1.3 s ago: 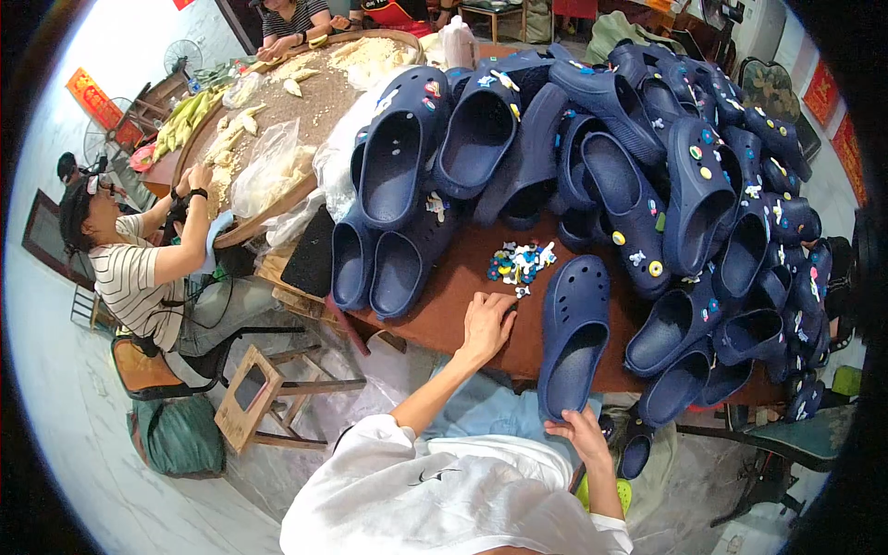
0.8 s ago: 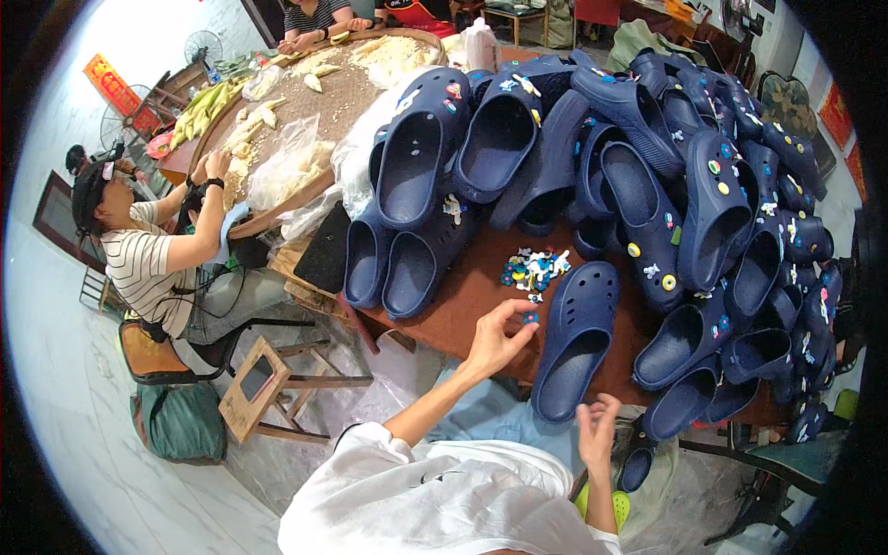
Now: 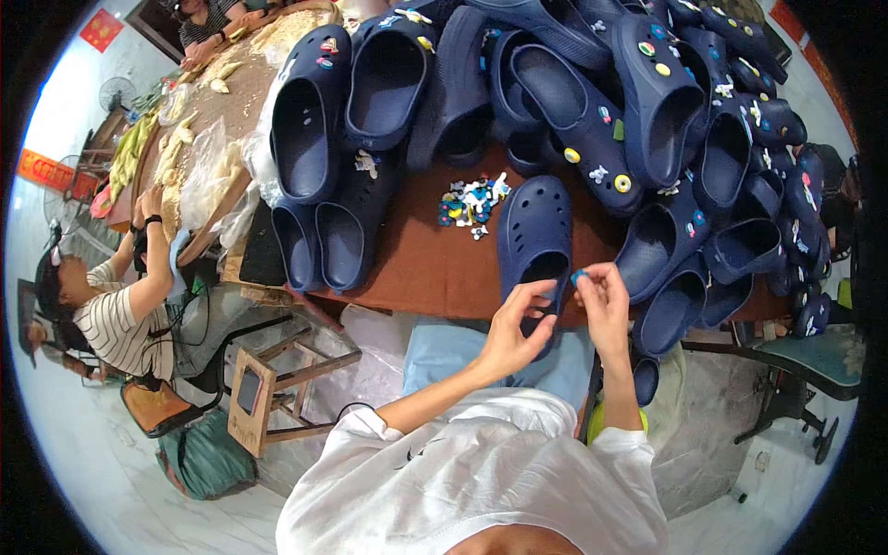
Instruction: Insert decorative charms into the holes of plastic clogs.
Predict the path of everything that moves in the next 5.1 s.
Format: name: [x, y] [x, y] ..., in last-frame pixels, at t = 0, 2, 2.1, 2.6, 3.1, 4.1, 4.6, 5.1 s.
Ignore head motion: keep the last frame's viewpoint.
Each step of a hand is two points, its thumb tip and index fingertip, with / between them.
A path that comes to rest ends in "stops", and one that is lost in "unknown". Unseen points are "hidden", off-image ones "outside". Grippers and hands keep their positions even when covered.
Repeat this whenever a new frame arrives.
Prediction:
navy plastic clog: [534, 250] [532, 273] [528, 270] [524, 267] [526, 264] [524, 273] stops
blue flower charm: [579, 277] [563, 276] [558, 270] [558, 262] stops
left hand: [553, 321]/[555, 285] [552, 302]/[562, 292] [552, 296]/[561, 288] [555, 290]/[563, 282] [552, 288]/[557, 281] [528, 321]/[531, 298] [484, 246]/[482, 230] [476, 247]/[476, 237]
right hand: [580, 280]/[583, 278] [568, 290]/[567, 278] [562, 286]/[563, 272] [566, 279]/[566, 267] [563, 277]/[564, 260] [564, 289]/[573, 268] [547, 310]/[563, 285] [553, 298]/[569, 276]

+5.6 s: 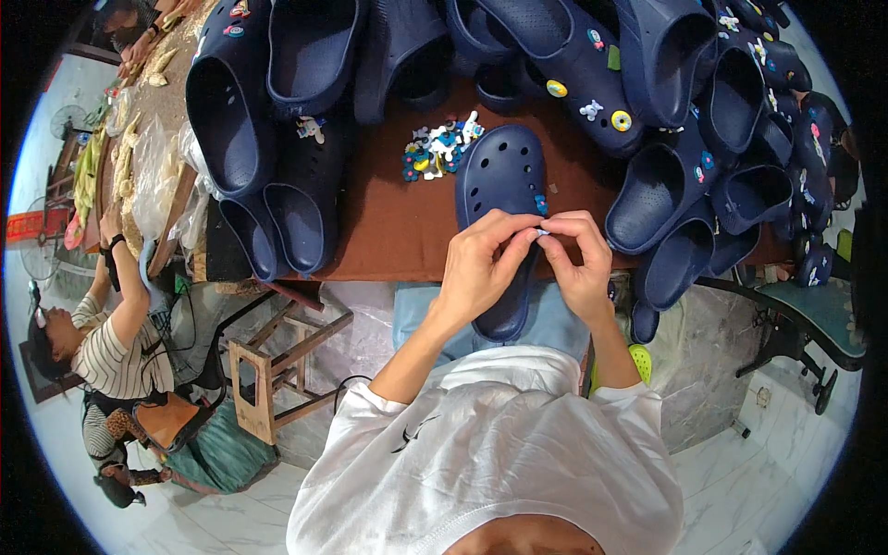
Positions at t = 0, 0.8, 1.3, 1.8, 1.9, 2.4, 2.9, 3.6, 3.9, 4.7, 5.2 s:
navy plastic clog: [501, 201] [497, 214] [499, 231] [502, 239] [502, 240] [495, 248] [501, 245] [471, 230] [469, 231] [475, 234] [478, 234]
blue flower charm: [541, 204] [538, 204] [541, 237] [550, 251] [550, 252] [551, 258] [547, 254] [516, 238] [515, 239] [520, 240] [520, 245]
small pale blue figure charm: [541, 232] [544, 195] [543, 201] [552, 213] [553, 214] [554, 223] [547, 214] [524, 200] [524, 202] stops
white long-eared cartoon charm: [470, 128] [470, 128] [470, 128] [470, 128] [470, 128] [470, 128] [470, 128] [470, 128] [470, 128] [479, 133] [506, 127]
left hand: [527, 237]/[533, 219] [517, 213]/[534, 214] [526, 255]/[526, 242] [534, 277]/[535, 260] [535, 280]/[537, 263] [548, 285]/[543, 263] [534, 269]/[538, 252] [504, 235]/[516, 234] [501, 227]/[512, 230] [506, 239]/[511, 231] [509, 243]/[511, 238]
right hand: [545, 237]/[547, 225] [552, 200]/[548, 196] [553, 202]/[549, 200] [560, 211]/[562, 205] [560, 214]/[562, 208] [561, 218]/[563, 216] [552, 218]/[551, 209] [537, 201]/[533, 191] [521, 152]/[517, 145] [486, 137]/[490, 123] [516, 133]/[520, 125]

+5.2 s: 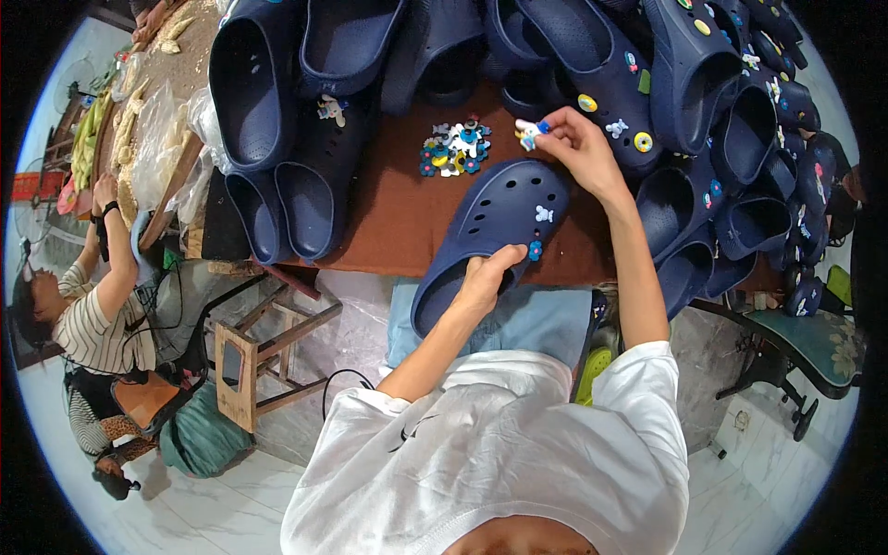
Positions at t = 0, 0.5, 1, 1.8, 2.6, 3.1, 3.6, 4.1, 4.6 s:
white long-eared cartoon charm: [529, 133] [532, 183] [541, 189] [538, 173] stops
yellow heart charm: hidden hidden hidden hidden hidden [459, 168] [477, 175] [496, 183] [495, 185]
left hand: [520, 248]/[522, 243] [520, 255]/[523, 247] [529, 271]/[526, 254] [521, 226]/[527, 225] [444, 202]/[442, 188] [459, 171]/[449, 157] [472, 184]/[464, 174] [481, 199]/[492, 186] [490, 245]/[488, 189]
right hand: [537, 141]/[541, 133] [544, 183]/[545, 169] [552, 191]/[545, 163] [542, 182]/[545, 160] [546, 180]/[549, 159] [545, 179]/[548, 159] [545, 180]/[548, 160] [545, 179]/[548, 160] [496, 265]/[506, 221]

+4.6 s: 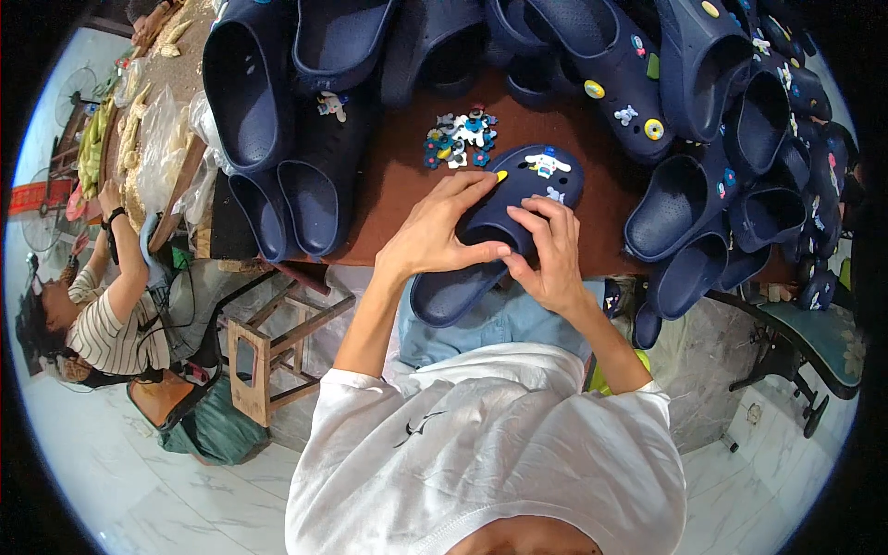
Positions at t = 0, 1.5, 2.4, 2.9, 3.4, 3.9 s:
blue flower charm: hidden hidden hidden [429, 156] [433, 157] [481, 200]
left hand: [497, 238]/[494, 180] [469, 224]/[484, 175] [474, 226]/[495, 178] [461, 219]/[464, 181] [432, 172]/[428, 160] [473, 209]/[475, 192]

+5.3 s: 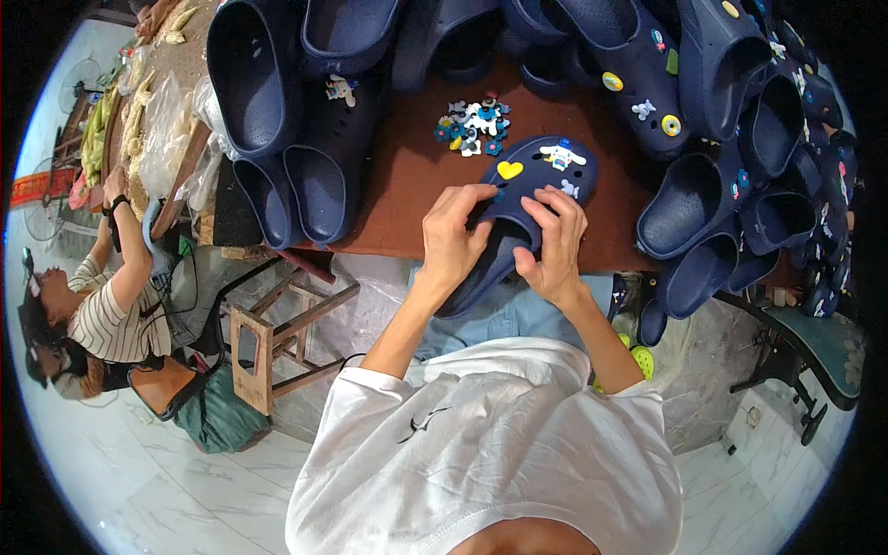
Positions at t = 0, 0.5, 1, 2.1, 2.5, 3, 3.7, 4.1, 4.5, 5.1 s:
navy plastic clog: [509, 218] [514, 217] [512, 218] [518, 216] [519, 230] [519, 228] [521, 229] [524, 237] [526, 232] [522, 217]
blue flower charm: hidden hidden hidden hidden [561, 241] [562, 241] [567, 249] [574, 261] [568, 251] [558, 237]
small pale blue figure charm: [569, 189] [569, 189] [571, 193] [573, 203] [570, 202] [570, 203] [578, 209] [586, 220] [578, 209] [566, 193]
white long-eared cartoon charm: [562, 154] [563, 156] [564, 158] [561, 166] [560, 164] [562, 165] [570, 171] [586, 184] [602, 190] [577, 180]
yellow heart charm: [509, 169] [509, 170] [511, 174] [509, 193] [505, 189] [506, 191] [514, 194] [532, 204] [548, 207] [522, 194]
blue flower charm: [495, 193] [496, 195] [498, 203] [498, 231] [493, 226] [494, 227] [502, 231] [517, 243] [531, 246] [516, 233]
left hand: [483, 220]/[491, 194] [489, 253]/[487, 231] [475, 229]/[503, 222] [497, 249]/[524, 239] [489, 241]/[521, 242] [494, 245]/[519, 245] [505, 251]/[516, 247] [521, 260]/[531, 253] [530, 276]/[534, 284] [506, 256]/[516, 241]
right hand: [513, 250]/[526, 201] [514, 253]/[528, 203] [521, 258]/[537, 216] [527, 264]/[516, 229] [569, 258]/[578, 234] [558, 251]/[568, 236] [583, 228]/[589, 208] [584, 232]/[592, 216] [540, 255]/[549, 232] [530, 256]/[535, 227]

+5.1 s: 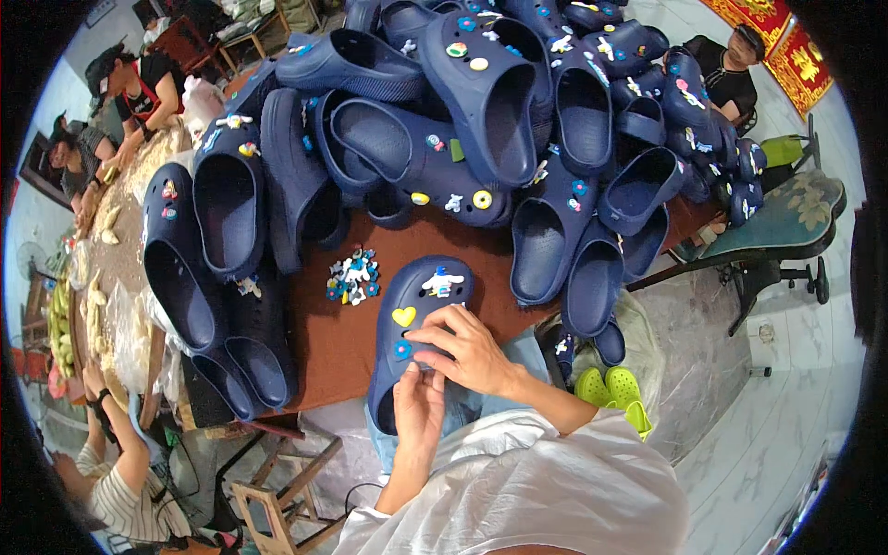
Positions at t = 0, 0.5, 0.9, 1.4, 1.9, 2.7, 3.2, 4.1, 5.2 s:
navy plastic clog: [412, 333] [408, 317] [410, 305] [397, 319] [396, 322] [423, 293] [455, 260] [648, 158] hidden
blue flower charm: [445, 335] [436, 329] [430, 330] [395, 351] [395, 356] [454, 333] [491, 283] hidden hidden
small pale blue figure charm: [435, 299] [423, 293] [415, 283] [372, 305] [369, 310] [432, 288] [471, 240] [679, 102] hidden
white long-eared cartoon charm: [441, 283] [396, 268] [383, 252] [341, 273] [338, 277] [392, 258] [432, 212] [660, 79] hidden
yellow heart charm: [404, 316] [373, 313] [366, 302] [348, 319] [347, 324] [376, 308] [412, 265] [635, 96] hidden
blue flower charm: [401, 350] [378, 347] [372, 342] hidden hidden [390, 343] [426, 301] [640, 113] hidden
left hand: [412, 367]/[416, 353] [379, 362]/[386, 354] [377, 365]/[389, 352] [358, 366]/[384, 344] [363, 367]/[394, 346] [382, 355]/[407, 340] [417, 355]/[439, 346] [430, 347]/[433, 331] [423, 347]/[429, 330]
right hand: [422, 360]/[414, 338] [437, 398]/[451, 362] [430, 415]/[444, 378] [433, 406]/[445, 374] [435, 405]/[445, 377] [452, 382]/[458, 359] [484, 356]/[488, 333] [652, 226]/[638, 228] [665, 119]/[633, 124]

